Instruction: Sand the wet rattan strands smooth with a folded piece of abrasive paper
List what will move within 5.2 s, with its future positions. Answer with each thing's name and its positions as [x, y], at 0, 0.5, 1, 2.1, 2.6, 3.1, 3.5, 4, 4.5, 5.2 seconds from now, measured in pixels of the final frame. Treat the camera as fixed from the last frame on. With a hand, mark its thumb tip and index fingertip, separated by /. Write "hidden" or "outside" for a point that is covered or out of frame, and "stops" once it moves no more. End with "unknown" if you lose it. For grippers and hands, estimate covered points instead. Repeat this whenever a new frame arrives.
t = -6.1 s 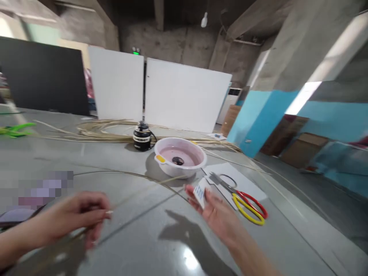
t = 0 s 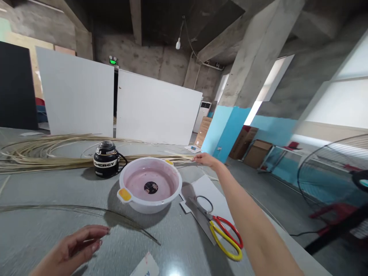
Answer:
short flat pale rattan strand: [181, 159] [137, 176] [45, 211] [77, 212] stops
long pale rattan strand: hidden hidden hidden hidden hidden hidden hidden [161, 123] [171, 126] [192, 94]
right hand: [191, 154]/[192, 155] [152, 195]/[146, 201] [129, 240]/[126, 244] [216, 189]/[219, 187] [211, 177]/[213, 176] unknown

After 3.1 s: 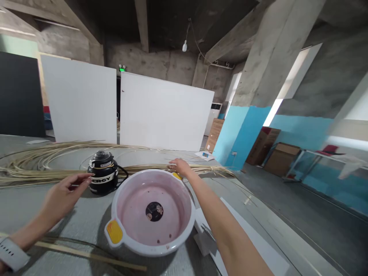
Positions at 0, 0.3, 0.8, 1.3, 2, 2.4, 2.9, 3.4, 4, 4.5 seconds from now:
short flat pale rattan strand: [66, 250] [66, 250] [66, 250] [66, 250] [66, 250] [66, 250] [66, 250] [66, 250] [66, 250] [47, 239]
long pale rattan strand: hidden hidden [166, 128] [177, 131] [210, 80] hidden hidden outside outside outside
left hand: [92, 180]/[91, 176] [81, 178]/[83, 175] [84, 153]/[88, 150] [141, 152]/[139, 148] [204, 80]/[199, 91] unknown

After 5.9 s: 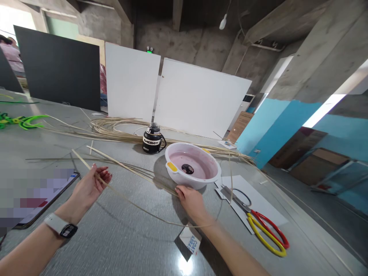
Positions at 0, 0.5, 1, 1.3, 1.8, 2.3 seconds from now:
short flat pale rattan strand: [132, 170] [125, 167] [137, 179] [141, 175] [140, 169] [140, 169]
long pale rattan strand: [174, 224] [172, 217] [174, 220] [193, 217] [182, 209] [182, 225]
left hand: [96, 167]/[105, 167] [97, 163]/[105, 166] [125, 171]/[132, 175] [138, 159]/[142, 161] [128, 151]/[135, 152] [124, 164]/[127, 164]
right hand: [178, 189]/[176, 189] [170, 177]/[166, 181] [172, 171]/[171, 175] [176, 171]/[176, 174] [176, 202]/[180, 204] [191, 215]/[193, 217]

